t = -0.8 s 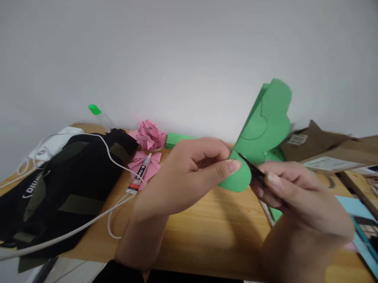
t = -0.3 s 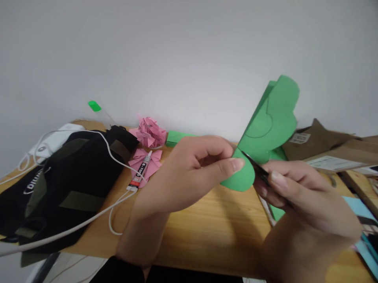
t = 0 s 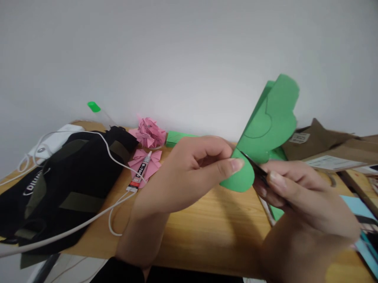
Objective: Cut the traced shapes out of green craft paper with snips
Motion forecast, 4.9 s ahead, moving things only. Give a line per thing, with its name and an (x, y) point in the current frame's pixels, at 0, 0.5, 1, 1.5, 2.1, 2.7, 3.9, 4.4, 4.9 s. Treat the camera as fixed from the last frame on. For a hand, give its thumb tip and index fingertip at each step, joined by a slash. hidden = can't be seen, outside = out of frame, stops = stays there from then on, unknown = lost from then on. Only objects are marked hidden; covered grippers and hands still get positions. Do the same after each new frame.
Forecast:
large scalloped folded green paper: (271, 120) (278, 124) (278, 123) (278, 117) (287, 125) (291, 125) (291, 124) (295, 125) (301, 153)
small rounded green paper cutout: (239, 175) (241, 178) (241, 177) (240, 175) (243, 178) (245, 180) (246, 180) (246, 180) (244, 176)
right hand: (269, 173)/(275, 207) (271, 177)/(265, 205) (268, 173)/(263, 203) (274, 175)/(268, 204) (265, 173)/(273, 207) (264, 170)/(286, 202) (266, 169)/(288, 199) (264, 171)/(285, 201) (263, 165)/(286, 199)

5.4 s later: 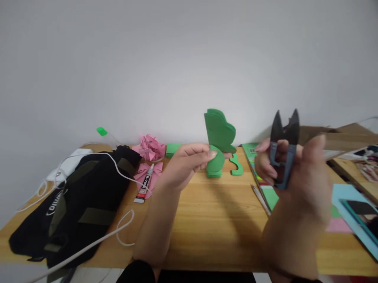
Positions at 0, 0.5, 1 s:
thread snips with blue handles: (283, 148) (240, 187) (230, 215)
large scalloped folded green paper: (220, 130) (220, 195) (220, 195)
small rounded green paper cutout: (215, 161) (197, 197) (196, 226)
left hand: (224, 153)/(204, 168) (201, 191)/(197, 197) (197, 220)/(192, 235)
right hand: (302, 132)/(257, 154) (225, 192)/(230, 196) (217, 219)/(224, 229)

